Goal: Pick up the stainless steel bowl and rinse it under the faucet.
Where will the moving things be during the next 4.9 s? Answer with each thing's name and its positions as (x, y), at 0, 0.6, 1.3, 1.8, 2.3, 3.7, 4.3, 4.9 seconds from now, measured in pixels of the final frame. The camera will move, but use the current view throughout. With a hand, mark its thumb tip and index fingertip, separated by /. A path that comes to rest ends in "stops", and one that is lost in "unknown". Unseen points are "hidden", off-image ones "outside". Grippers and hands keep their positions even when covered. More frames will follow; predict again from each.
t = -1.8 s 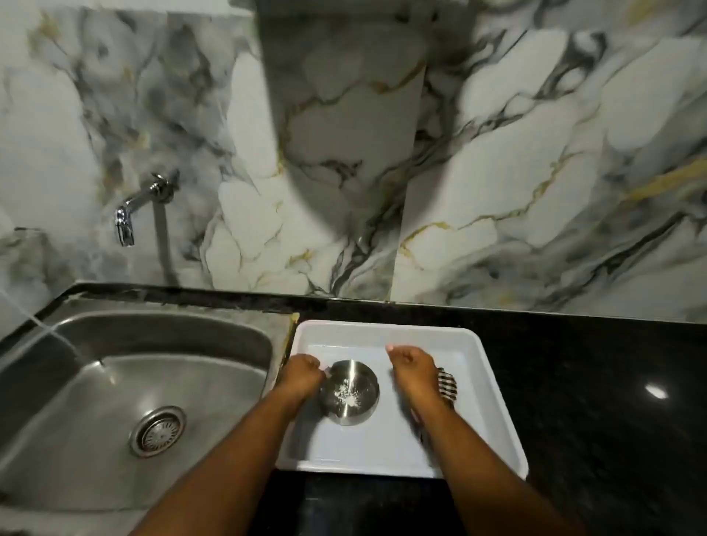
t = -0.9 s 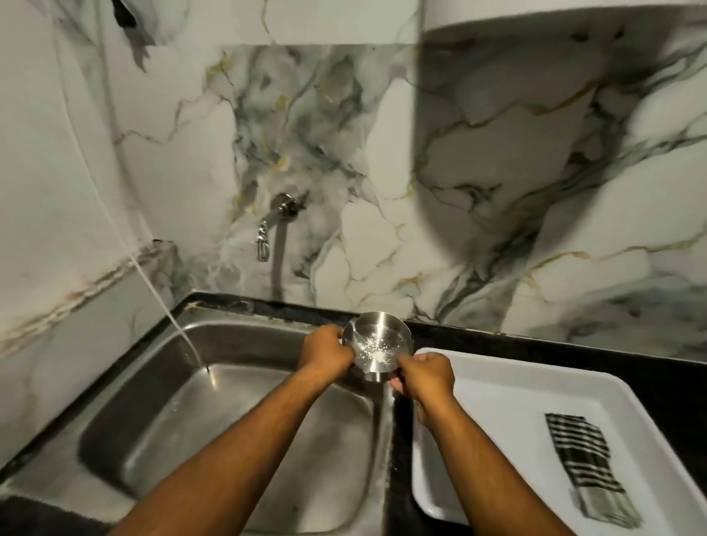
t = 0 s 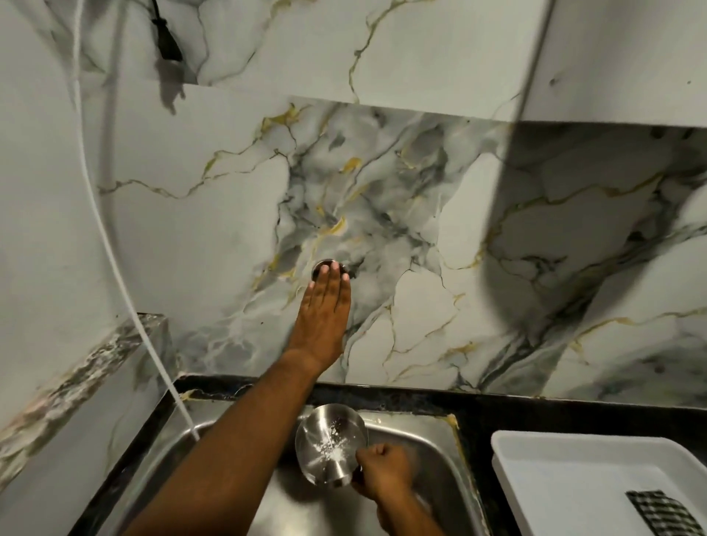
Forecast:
stainless steel bowl: (331, 444) (329, 446) (330, 432) (326, 417) (364, 455) (365, 425) (399, 418) (390, 441)
left hand: (340, 327)/(339, 272) (348, 328)/(340, 279) (360, 318)/(349, 272) (365, 314)/(357, 264) (370, 318)/(356, 262) (369, 318)/(351, 268) stops
right hand: (349, 453)/(358, 474) (354, 466)/(356, 465) (349, 448)/(344, 451) (344, 432)/(338, 430) (384, 468)/(378, 471) (386, 440)/(378, 442) (408, 450)/(407, 405) (415, 502)/(396, 448)

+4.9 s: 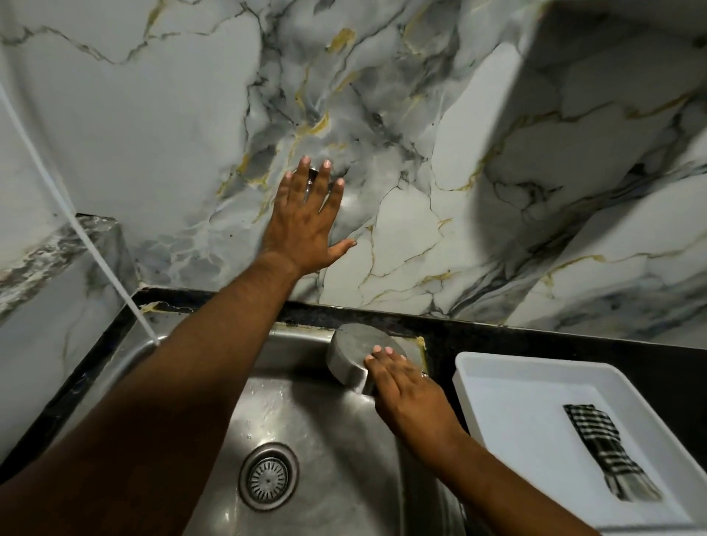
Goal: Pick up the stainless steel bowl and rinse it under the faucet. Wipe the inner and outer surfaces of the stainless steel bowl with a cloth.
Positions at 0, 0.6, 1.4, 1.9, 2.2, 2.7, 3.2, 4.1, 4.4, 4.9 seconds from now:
stainless steel bowl: (362, 356) (502, 391) (547, 404) (472, 396) (398, 380) (317, 400) (280, 395) (313, 401) (337, 344) (340, 331)
black and white checked cloth: (609, 451) (609, 451) (601, 428) (588, 384) (394, 407) (290, 455) (290, 435) (312, 450) (340, 410) (302, 337)
left hand: (352, 241)/(334, 178) (467, 350)/(474, 356) (532, 374)/(532, 382) (446, 369)/(447, 369) (358, 360)/(372, 348) (283, 359)/(304, 356) (296, 327)/(304, 351) (327, 341)/(336, 348) (307, 313)/(323, 313) (295, 304)/(313, 292)
right hand: (382, 409)/(368, 363) (539, 408)/(518, 406) (597, 448)/(589, 410) (570, 383)/(571, 332) (393, 408)/(371, 346) (294, 469)/(266, 440) (331, 437)/(298, 411) (343, 462)/(332, 461) (340, 403)/(303, 393) (294, 382)/(291, 305)

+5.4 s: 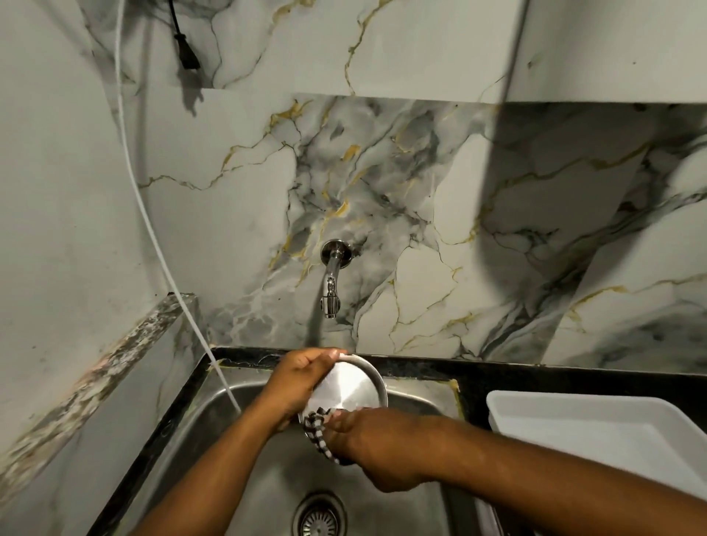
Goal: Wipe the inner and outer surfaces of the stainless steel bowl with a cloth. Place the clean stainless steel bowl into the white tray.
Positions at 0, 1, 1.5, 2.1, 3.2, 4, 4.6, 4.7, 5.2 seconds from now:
stainless steel bowl: (345, 398) (355, 417) (338, 349) (345, 338) (335, 323) (350, 323) (465, 384) (508, 398) (613, 441)
black and white checked cloth: (320, 433) (361, 455) (365, 338) (376, 319) (380, 305) (367, 307) (549, 445) (616, 456) (644, 466)
left hand: (334, 350)/(348, 354) (357, 370)/(364, 377) (326, 346)/(338, 339) (330, 335)/(339, 326) (328, 317)/(345, 301) (347, 305)/(360, 309) (442, 385)/(445, 370) (487, 397)/(483, 382) (585, 436)/(595, 419)
right hand: (367, 452)/(318, 423) (384, 455)/(368, 456) (374, 379)/(376, 318) (378, 355)/(389, 298) (379, 322)/(374, 269) (380, 346)/(357, 309) (552, 447)/(522, 402) (617, 459)/(588, 419) (650, 485)/(637, 446)

